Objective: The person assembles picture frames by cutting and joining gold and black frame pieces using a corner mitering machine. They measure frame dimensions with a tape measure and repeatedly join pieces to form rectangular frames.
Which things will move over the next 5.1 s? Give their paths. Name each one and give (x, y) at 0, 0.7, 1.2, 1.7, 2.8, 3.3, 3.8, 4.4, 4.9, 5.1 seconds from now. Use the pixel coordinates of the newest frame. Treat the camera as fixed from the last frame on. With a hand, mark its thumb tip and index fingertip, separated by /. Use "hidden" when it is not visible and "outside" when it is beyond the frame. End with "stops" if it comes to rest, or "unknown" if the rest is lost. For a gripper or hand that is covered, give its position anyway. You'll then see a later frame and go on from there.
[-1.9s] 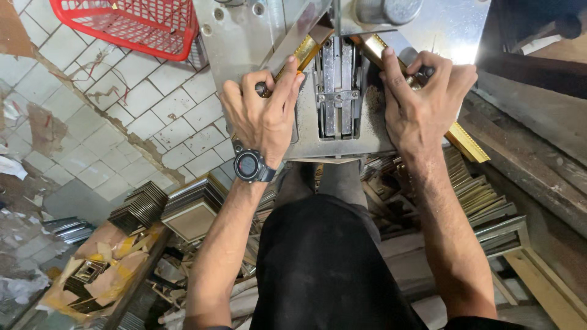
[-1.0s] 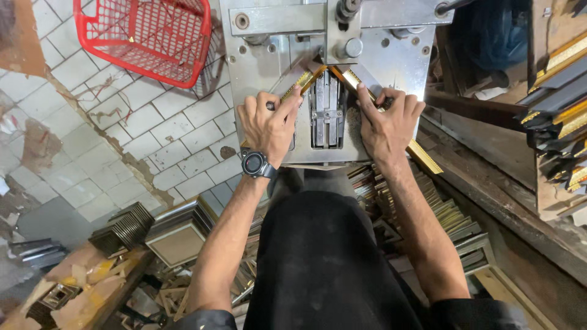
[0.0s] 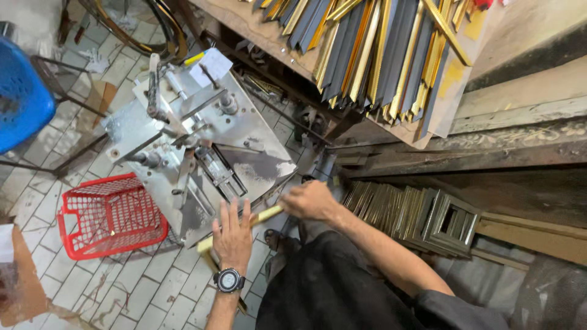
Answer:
short gold frame strip: (220, 277) (185, 250) (200, 247) (189, 286) (200, 253) (204, 272) (203, 281) (208, 269) (178, 266) (153, 258)
long gold frame strip: (248, 224) (244, 222) (285, 220) (171, 200) (189, 191) (187, 198) (190, 212) (192, 199) (193, 189) (202, 195)
L-shaped gold frame half: (442, 27) outside (350, 141) (277, 182) (255, 178) (260, 195) (263, 205) (260, 194) (266, 227) (257, 261)
left hand: (248, 217)/(239, 205) (228, 210)/(221, 206) (265, 213)/(255, 205) (184, 217)/(168, 211) (204, 171)/(194, 161) (203, 172)/(182, 164) (205, 185)/(198, 178) (207, 177)/(198, 169) (215, 288)/(220, 281) (174, 292)/(178, 290)
right hand: (279, 201)/(278, 192) (459, 68)/(462, 71) (281, 192)/(287, 184) (279, 171)/(266, 149) (255, 153)/(245, 145) (248, 158)/(240, 150) (253, 166)/(240, 158) (250, 159)/(242, 150) (223, 185)/(209, 168) (224, 197)/(215, 181)

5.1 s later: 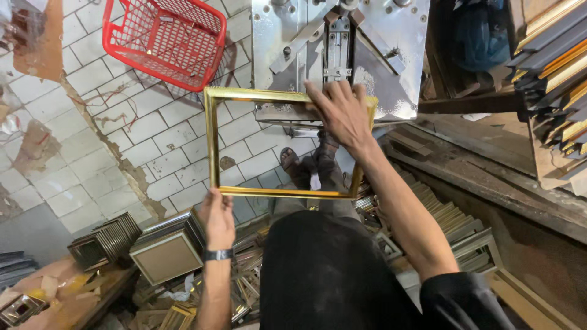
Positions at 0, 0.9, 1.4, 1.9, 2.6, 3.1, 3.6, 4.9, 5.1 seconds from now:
short gold frame strip: (212, 140) (372, 80) (367, 76) (363, 65) (356, 67) (354, 66) (389, 112) hidden hidden
long gold frame strip: (289, 96) (363, 169) (356, 152) (353, 151) (341, 147) (343, 150) (344, 193) hidden hidden
L-shaped gold frame half: (330, 194) (245, 159) (244, 134) (238, 135) (229, 128) (231, 133) (260, 143) hidden hidden
left hand: (215, 185)/(219, 184) (315, 88)/(310, 68) (310, 82)/(310, 65) (307, 72)/(303, 57) (300, 69)/(300, 57) (298, 73)/(295, 55) (278, 137)/(261, 126) outside outside
right hand: (314, 110)/(315, 87) (373, 89)/(371, 74) (374, 96)/(367, 79) (370, 85)/(364, 70) (361, 86)/(352, 64) (355, 83)/(349, 64) (358, 183)/(350, 166) unknown

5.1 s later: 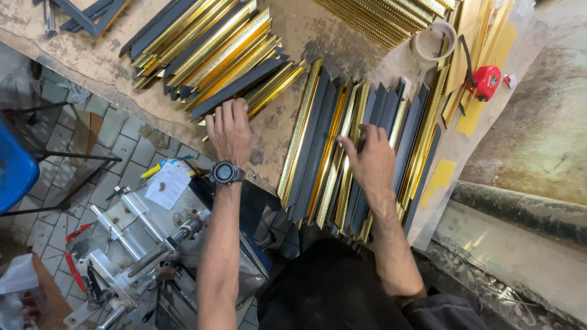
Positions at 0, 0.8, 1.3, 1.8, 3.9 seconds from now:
short gold frame strip: (252, 101) (156, 321) (155, 324) (159, 298) (165, 316)
long gold frame strip: hidden (266, 283) (255, 262) (258, 253) (254, 272)
left hand: (243, 108)/(238, 105) (200, 279)/(190, 271) (212, 273)/(200, 268) (213, 268)/(203, 262) (219, 251)/(209, 240)
right hand: (348, 134)/(366, 125) (278, 259)/(264, 250) (263, 235)/(254, 230) (268, 232)/(258, 228) (256, 235)/(249, 231)

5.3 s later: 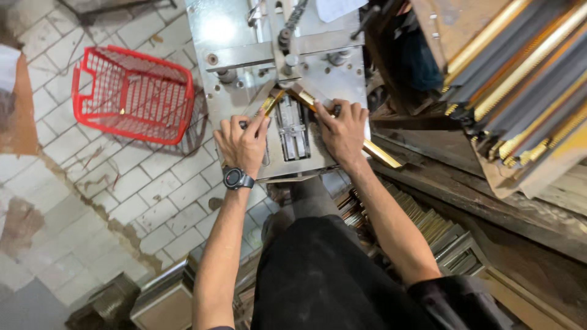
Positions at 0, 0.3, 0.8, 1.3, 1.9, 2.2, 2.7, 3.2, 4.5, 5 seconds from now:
short gold frame strip: (266, 107) (312, 166) outside outside outside hidden hidden hidden hidden hidden
long gold frame strip: (347, 128) (343, 148) (533, 86) (563, 123) stops
short gold frame strip: hidden hidden hidden outside (314, 128) (261, 119) (268, 105) (266, 112) (272, 105) (244, 195)
long gold frame strip: hidden hidden hidden (580, 113) (511, 158) (353, 164) (341, 128) (344, 136) (344, 135) (299, 165)
left hand: (265, 122)/(261, 111) (274, 160)/(268, 151) (365, 176)/(371, 163) outside (299, 151)/(303, 129) (252, 140)/(253, 123) (270, 119)/(265, 103) (267, 121)/(266, 108) (266, 123)/(265, 114) (289, 170)/(290, 150)
right hand: (317, 118)/(315, 103) (367, 179)/(361, 157) (489, 122)/(505, 109) (549, 140)/(554, 146) (489, 174)/(510, 160) (360, 175)/(350, 154) (327, 123)/(327, 110) (328, 124)/(323, 110) (316, 126)/(317, 108) (338, 176)/(343, 156)

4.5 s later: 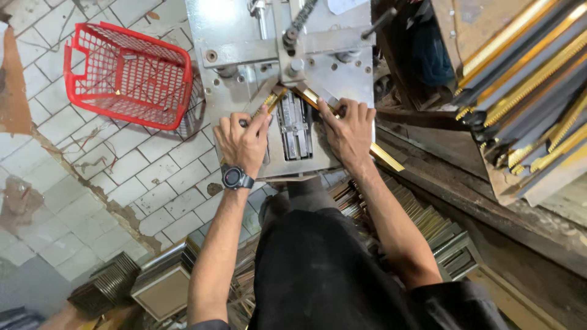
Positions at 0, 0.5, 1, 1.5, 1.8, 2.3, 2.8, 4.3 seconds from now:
short gold frame strip: hidden hidden outside (447, 109) (408, 79) (330, 95) (318, 99) (314, 105)
long gold frame strip: (569, 119) (569, 119) (541, 69) outside (369, 190) (332, 187) (323, 192) (320, 194)
short gold frame strip: (270, 104) (245, 198) (243, 205) (242, 211) (241, 214) (251, 209) (245, 210) (244, 219)
long gold frame strip: (349, 128) (302, 164) (302, 191) (216, 181) (249, 125) (252, 124) (247, 134) (247, 139)
left hand: (265, 123)/(263, 113) (292, 169)/(291, 149) (283, 162)/(277, 146) (217, 178)/(188, 165) (248, 139)/(253, 117) (259, 129)/(261, 110) (268, 118)/(264, 105) (264, 119)/(266, 105)
right hand: (318, 121)/(317, 102) (343, 174)/(348, 152) outside outside (425, 114)/(426, 94) (338, 113)/(336, 100) (328, 115)/(321, 100) (324, 113)/(321, 100)

